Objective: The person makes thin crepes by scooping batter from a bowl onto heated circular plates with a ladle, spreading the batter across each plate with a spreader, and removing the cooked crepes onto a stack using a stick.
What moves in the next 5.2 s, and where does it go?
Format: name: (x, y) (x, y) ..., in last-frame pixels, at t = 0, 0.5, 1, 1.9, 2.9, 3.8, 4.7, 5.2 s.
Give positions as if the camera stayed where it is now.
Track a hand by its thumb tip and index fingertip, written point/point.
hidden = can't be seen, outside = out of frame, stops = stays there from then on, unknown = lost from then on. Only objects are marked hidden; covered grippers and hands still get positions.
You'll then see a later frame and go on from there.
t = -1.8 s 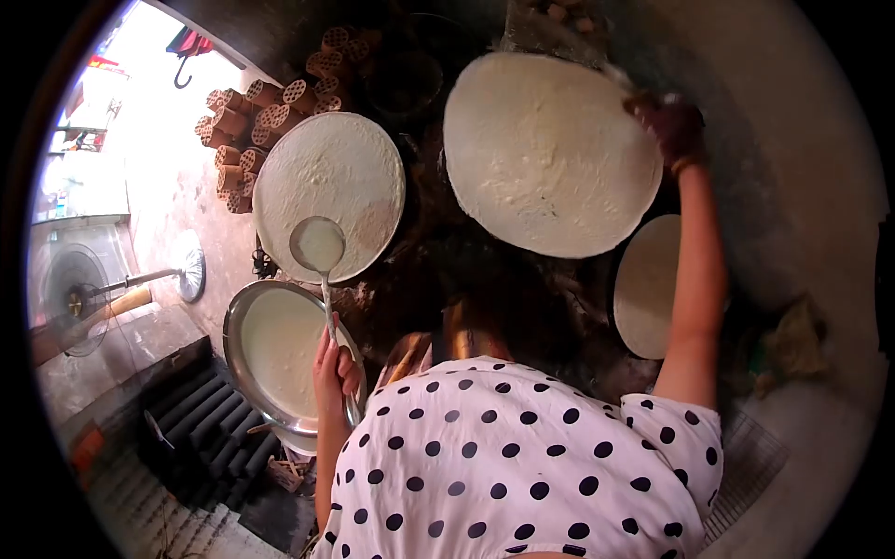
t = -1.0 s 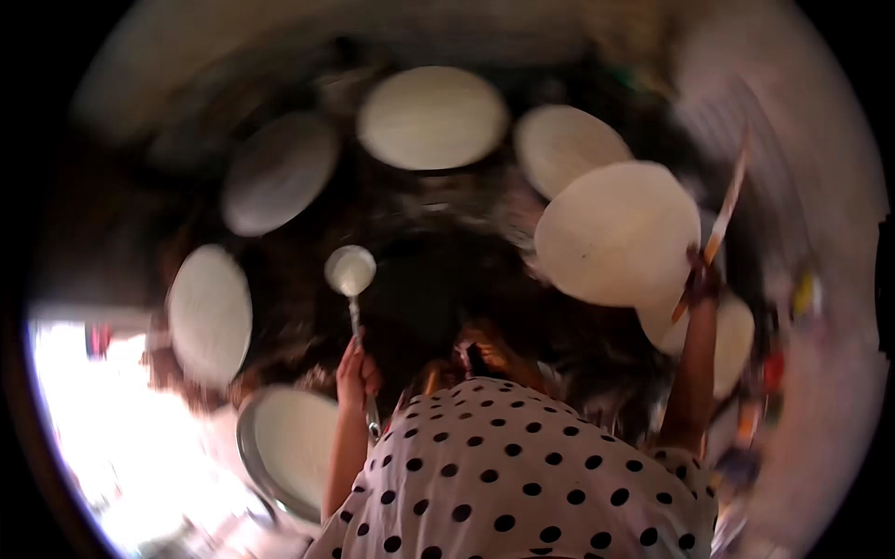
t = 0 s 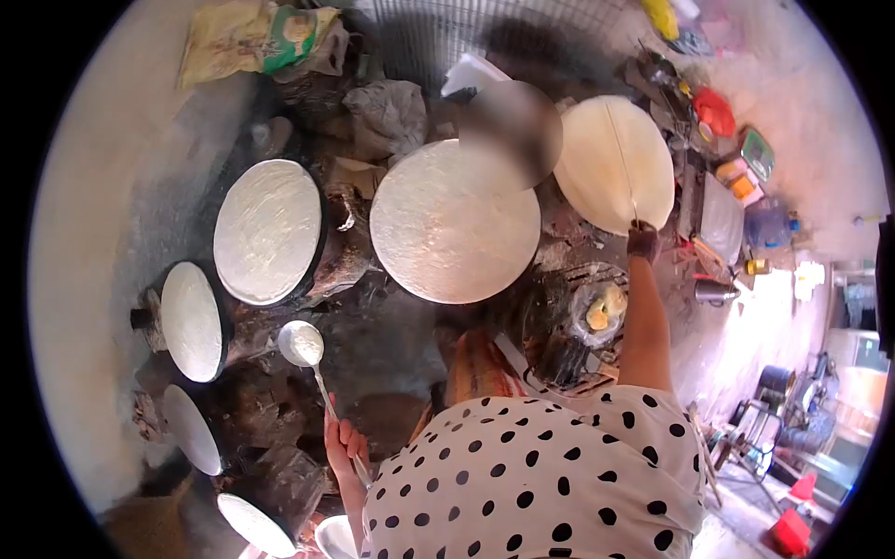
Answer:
metal ladle: (319, 377) (356, 527) (369, 546) outside (192, 482) (164, 423) (220, 503) (221, 502)
long flat wooden spreader stick: (628, 182) (291, 431) (343, 535) outside (217, 430) (184, 394) (180, 415) (176, 419)
left hand: (333, 420)/(331, 398) (367, 531)/(357, 524) (373, 546)/(372, 541) outside (200, 488)/(197, 484) (173, 432)/(174, 428) (229, 510)/(228, 503) (230, 508)/(229, 502)
right hand: (634, 228)/(638, 223) (322, 423)/(314, 420) (334, 532)/(336, 523) outside (238, 415)/(223, 413) (199, 402)/(197, 391) (187, 419)/(187, 410) (185, 419)/(184, 409)

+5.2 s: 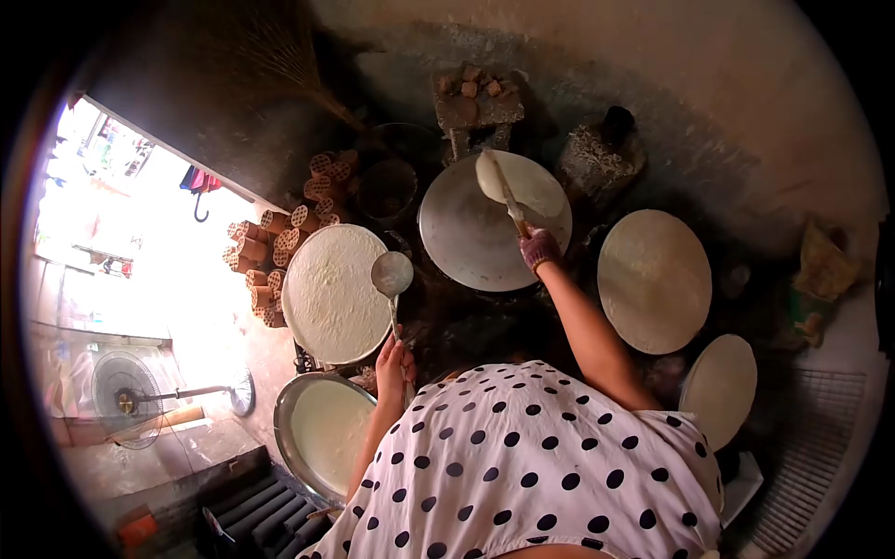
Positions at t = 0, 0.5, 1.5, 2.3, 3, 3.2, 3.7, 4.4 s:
metal ladle: (394, 310) (404, 328) (404, 336) (413, 354) (411, 378) (407, 391) (368, 431) (379, 409)
long flat wooden spreader stick: (512, 205) (503, 212) (513, 197) (505, 206) (556, 234) (467, 264) (432, 290) (516, 300)
left hand: (399, 342)/(400, 326) (411, 360)/(411, 343) (416, 370)/(414, 352) (428, 384)/(425, 370) (424, 407)/(421, 392) (416, 419)/(415, 403) (379, 461)/(380, 446) (389, 443)/(390, 426)
right hand: (523, 237)/(530, 229) (521, 235)/(523, 231) (531, 224)/(530, 212) (541, 221)/(534, 211) (596, 239)/(585, 239) (478, 297)/(481, 307) (433, 310)/(433, 319) (527, 328)/(525, 337)

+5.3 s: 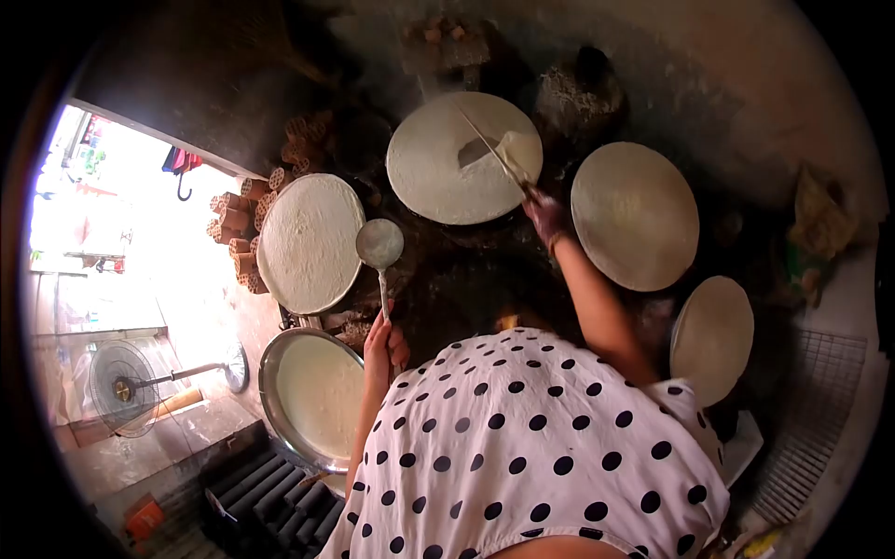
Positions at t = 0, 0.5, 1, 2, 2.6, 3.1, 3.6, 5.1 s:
metal ladle: (383, 282) (388, 285) (406, 277) (398, 231) (338, 404) (282, 401) (288, 394) (348, 386)
long flat wooden spreader stick: (509, 168) (520, 172) (502, 179) (483, 210) (507, 188) (302, 162) (278, 187) (522, 333)
thin round crepe with browned centre: (310, 243) (310, 243) (310, 243) (310, 243) (310, 243) (310, 243) (310, 243) (547, 393)
left hand: (387, 322)/(392, 302) (389, 327)/(393, 306) (403, 310)/(409, 293) (394, 257)/(406, 241) (339, 421)/(342, 408) (301, 428)/(298, 410) (297, 411)/(298, 399) (343, 398)/(352, 388)
right hand: (526, 194)/(522, 183) (531, 198)/(532, 195) (527, 204)/(523, 199) (513, 250)/(514, 239) (502, 208)/(514, 198) (331, 173)/(336, 171) (300, 182)/(305, 174) (542, 386)/(550, 375)

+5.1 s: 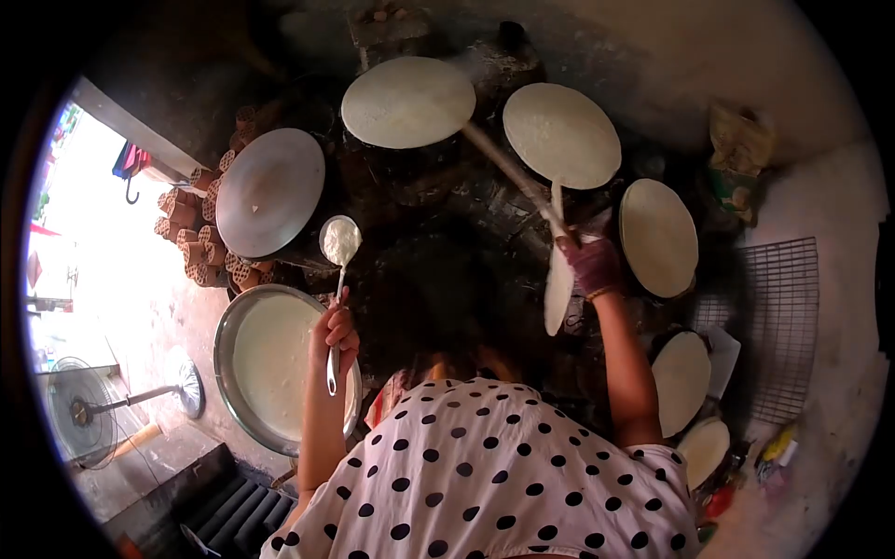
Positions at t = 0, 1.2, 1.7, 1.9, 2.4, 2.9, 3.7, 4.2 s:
metal ladle: (340, 286) (248, 374) (243, 350) (243, 350) (248, 353) (248, 356) (258, 347) (260, 349)
long flat wooden spreader stick: (529, 189) (322, 106) (317, 107) (306, 104) (310, 103) (286, 104) (338, 177) (326, 191)
thin round crepe with browned centre: (559, 266) (292, 183) (302, 189) (298, 187) (304, 188) (301, 184) (281, 179) (281, 179)
left hand: (333, 305)/(344, 288) (262, 394)/(262, 378) (252, 368)/(253, 354) (254, 368)/(254, 352) (260, 373)/(259, 357) (261, 376)/(261, 361) (267, 362)/(269, 347) (270, 368)/(272, 349)
right hand: (560, 238)/(563, 231) (336, 136)/(354, 140) (340, 131)/(354, 129) (330, 124)/(340, 122) (330, 120)/(335, 117) (305, 110)/(310, 104) (360, 184)/(348, 169) (351, 186)/(362, 197)

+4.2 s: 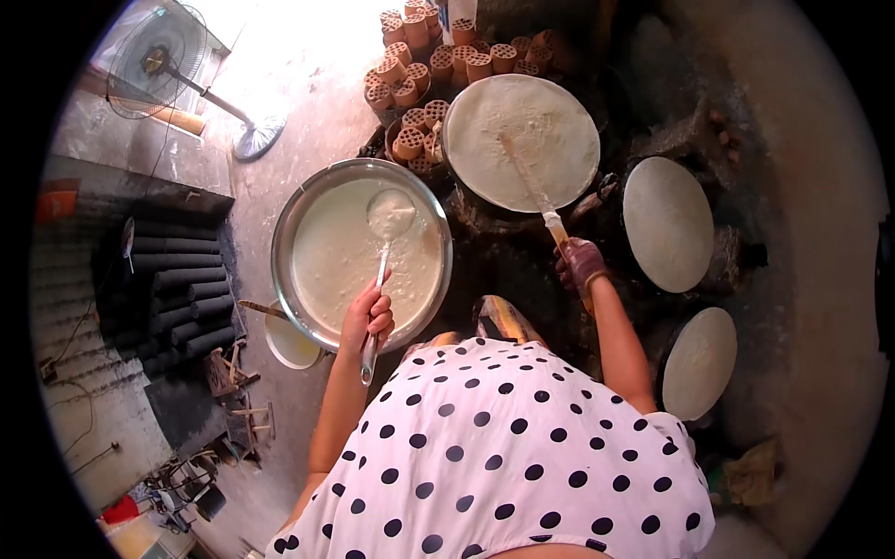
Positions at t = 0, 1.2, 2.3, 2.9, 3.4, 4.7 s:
metal ladle: (383, 263) (388, 271) (389, 274) (440, 313) (583, 423) (648, 429)
long flat wooden spreader stick: (548, 214) (542, 204) (546, 210) (539, 228) (584, 450) (629, 472)
left hand: (377, 288)/(390, 272) (383, 297)/(394, 278) (386, 296)/(396, 279) (424, 334)/(438, 325) (532, 442)/(550, 429) (627, 442)/(631, 434)
right hand: (567, 237)/(562, 250) (554, 227)/(558, 244) (563, 248)/(570, 231) (544, 270)/(550, 260) (555, 471)/(552, 471) (606, 481)/(611, 482)

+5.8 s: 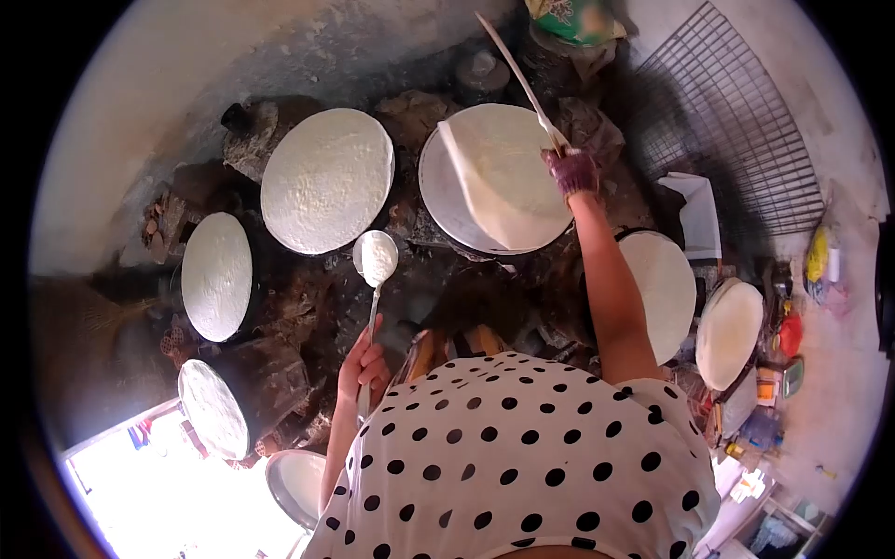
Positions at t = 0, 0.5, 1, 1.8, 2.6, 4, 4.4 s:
metal ladle: (375, 299) (337, 321) (293, 340) (265, 392) (291, 501) (373, 379) (548, 356)
long flat wooden spreader stick: (538, 112) (571, 220) (455, 205) (369, 203) (238, 448) (808, 273) (736, 396)
thin round crepe with browned centre: (213, 408) (213, 408) (213, 408) (213, 408) (213, 408) (708, 192) (750, 331)
left hand: (364, 338)/(378, 319) (340, 363)/(344, 343) (300, 375)/(304, 356) (282, 411)/(276, 396) (301, 507)/(298, 498) (371, 417)/(379, 396) (527, 398)/(538, 377)
right hand: (546, 150)/(557, 155) (543, 259)/(543, 255) (436, 220)/(440, 225) (368, 233)/(374, 237) (243, 434)/(235, 430) (776, 266)/(771, 259) (734, 379)/(727, 380)

